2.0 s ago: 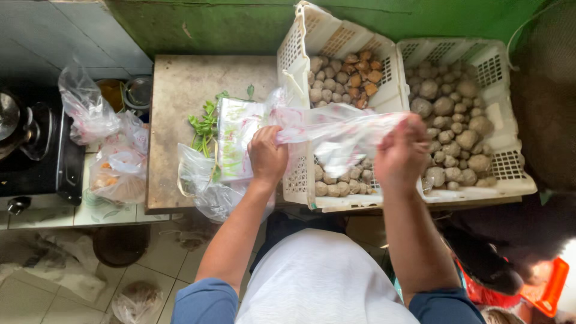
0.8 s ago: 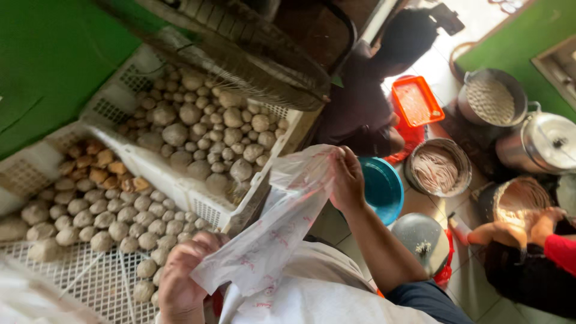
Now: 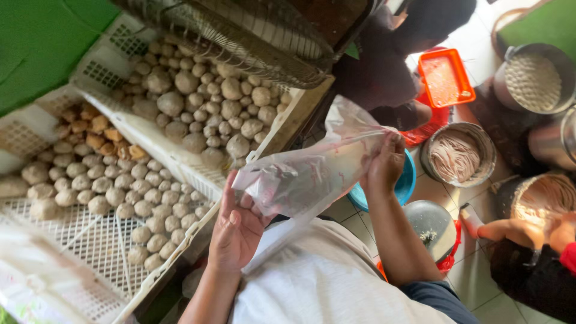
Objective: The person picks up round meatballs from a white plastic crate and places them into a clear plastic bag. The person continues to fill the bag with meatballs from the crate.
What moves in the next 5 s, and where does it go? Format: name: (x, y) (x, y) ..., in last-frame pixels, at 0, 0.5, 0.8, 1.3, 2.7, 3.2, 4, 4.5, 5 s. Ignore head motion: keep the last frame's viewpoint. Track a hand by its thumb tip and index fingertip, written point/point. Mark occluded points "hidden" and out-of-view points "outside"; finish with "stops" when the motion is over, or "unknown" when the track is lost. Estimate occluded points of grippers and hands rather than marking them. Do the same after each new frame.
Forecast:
clear plastic bag with pink print: (315, 167) (299, 209) (268, 256) outside (149, 243) (129, 283) (109, 290) outside outside
left hand: (239, 211)/(243, 179) (266, 269)/(255, 238) (222, 296)/(222, 289) outside (141, 305)/outside (110, 314)/outside (93, 319)/(78, 323) outside outside
right hand: (396, 133)/(386, 136) (362, 157)/(357, 159) (317, 183)/(312, 185) (201, 264)/(196, 256) (140, 167)/(140, 174) (126, 199)/(131, 199) (107, 229)/(118, 220) (78, 292)/(77, 282) (158, 303)/(147, 298)

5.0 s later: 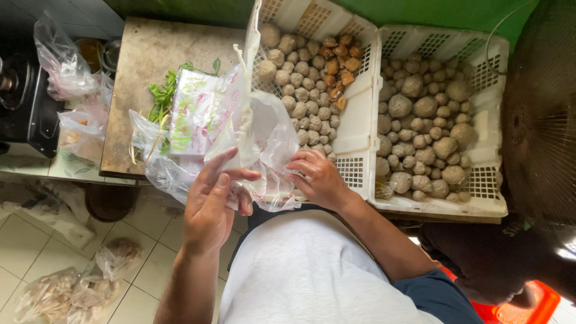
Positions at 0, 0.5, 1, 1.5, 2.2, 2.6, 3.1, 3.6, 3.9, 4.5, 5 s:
clear plastic bag with pink print: (268, 148) (128, 216) outside (114, 64) (147, 151) (163, 197) (200, 219) (164, 144) (185, 62) (314, 86) (305, 170)
left hand: (223, 177)/(233, 149) outside (21, 23)/(1, 24) (217, 74)/(213, 60) (277, 132)/(260, 99) (283, 167)/(263, 136) (319, 233)/(320, 209) (275, 244)/(280, 232) (181, 137)/(151, 104) (305, 206)/(314, 184) (284, 180)/(273, 154)
right hand: (290, 179)/(290, 168) (319, 170)/(322, 158) (322, 169)/(327, 157) (321, 170)/(326, 158) (322, 169)/(324, 157) (323, 173)/(322, 162) (292, 180)/(286, 167) (236, 97)/(236, 73) (241, 40)/(250, 36) (343, 112)/(349, 96) (352, 173)/(349, 148)

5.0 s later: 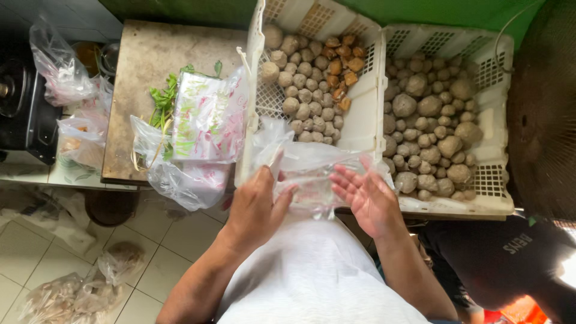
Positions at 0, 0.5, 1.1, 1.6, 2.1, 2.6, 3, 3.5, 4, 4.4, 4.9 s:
clear plastic bag with pink print: (313, 176) (252, 197) (130, 140) (110, 191) (158, 177) (162, 170) (160, 168) (162, 163) (238, 157) (204, 110) (305, 110)
pair of round meatballs: hidden hidden hidden hidden (287, 137) (287, 129) (274, 129) (318, 119) (264, 165) (284, 144) (307, 121)
left hand: (293, 187)/(282, 160) (208, 220)/(193, 208) (164, 195)/(117, 169) (188, 176)/(160, 154) (236, 145)/(207, 120) (239, 148)/(217, 123) (239, 147)/(215, 122) (242, 145)/(227, 136) (298, 264)/(315, 240) (186, 194)/(171, 147) (242, 172)/(244, 117)
right hand: (361, 177)/(356, 151) (314, 183)/(305, 162) (293, 105)/(293, 98) (275, 128)/(271, 115) (319, 176)/(309, 161) (280, 146)/(282, 129) (264, 146)/(268, 130) (323, 104)/(312, 96) (270, 167)/(240, 161) (199, 45)/(184, 50) (335, 67)/(324, 64)

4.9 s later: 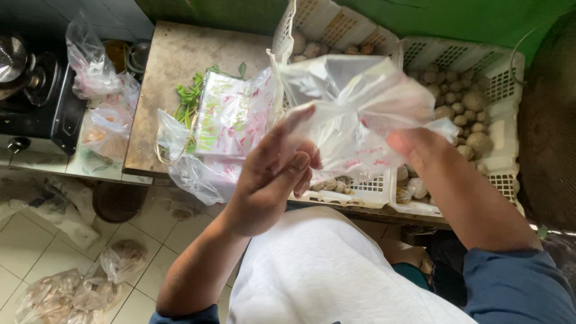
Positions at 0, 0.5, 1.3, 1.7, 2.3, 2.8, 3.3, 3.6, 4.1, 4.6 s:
clear plastic bag with pink print: (356, 112) (350, 121) (226, 102) (234, 109) (196, 112) (196, 129) (204, 111) (187, 109) (228, 116) (225, 109)
pair of round meatballs: (350, 124) (368, 107) (219, 121) (217, 108) hidden hidden (198, 112) (186, 111) hidden hidden
pair of round meatballs: hidden hidden (295, 158) (295, 158) (281, 161) (290, 135) (248, 105) (207, 147) hidden hidden
pair of round meatballs: hidden hidden hidden hidden hidden hidden hidden hidden (275, 175) (301, 168)
left hand: (304, 161)/(310, 112) (315, 173)/(321, 125) (209, 160)/(180, 126) (244, 168)/(212, 147) (240, 171)/(206, 159) (245, 178)/(212, 161) (223, 187)/(187, 173) (228, 190)/(193, 171) (248, 186)/(205, 164) (266, 183)/(219, 162)
right hand: (380, 77)/(368, 74) (373, 97)/(371, 77) (225, 98)/(226, 60) (314, 120)/(313, 118) (282, 171)/(272, 160) (295, 129)/(274, 128) (232, 90)/(233, 79) (195, 135)/(192, 141) (258, 82)/(278, 61) (311, 171)/(295, 167)

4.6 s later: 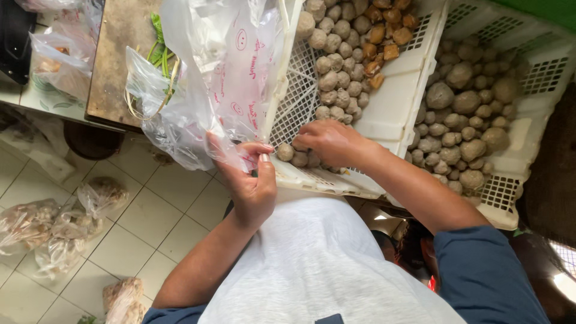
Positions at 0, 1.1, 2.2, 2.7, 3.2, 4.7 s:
clear plastic bag with pink print: (220, 67) (208, 67) (279, 79) hidden hidden (216, 61)
pair of round meatballs: (306, 148) (308, 129) (363, 140) hidden hidden hidden
pair of round meatballs: hidden hidden hidden (389, 169) (389, 169) (366, 158)
left hand: (265, 163)/(210, 136) (264, 173)/(211, 141) (276, 150)/(223, 109) unknown
right hand: (315, 147)/(298, 141) (312, 127)/(292, 106) (331, 153)/(338, 117) (367, 165)/(384, 144) (364, 170)/(376, 150) (350, 173)/(351, 139)

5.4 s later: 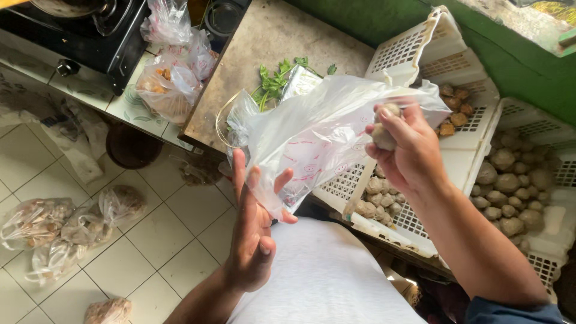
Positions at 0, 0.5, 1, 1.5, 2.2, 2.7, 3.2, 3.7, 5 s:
clear plastic bag with pink print: (320, 131) (334, 134) (352, 149) (355, 149) (359, 152) (349, 140) (347, 134) (354, 126) (338, 130)
pair of round meatballs: (385, 128) (405, 134) (338, 138) (363, 158) (372, 147) hidden hidden hidden hidden
pair of round meatballs: hidden hidden (372, 223) (372, 223) (370, 217) (421, 205) (366, 174) hidden hidden
left hand: (263, 242)/(251, 162) (276, 233)/(274, 157) (325, 270)/(307, 188) (362, 266)/(323, 195) (350, 263)/(308, 202) (339, 271)/(304, 198) (324, 284)/(297, 199) (361, 267)/(337, 195) (310, 274)/(288, 194)
right hand: (385, 116)/(387, 103) (408, 117)/(400, 112) (348, 130)/(351, 110) (395, 204)/(393, 204) (364, 222)/(349, 213) (415, 182)/(387, 169) (377, 148)/(358, 135) (381, 190)/(391, 168) (398, 175)/(373, 159)

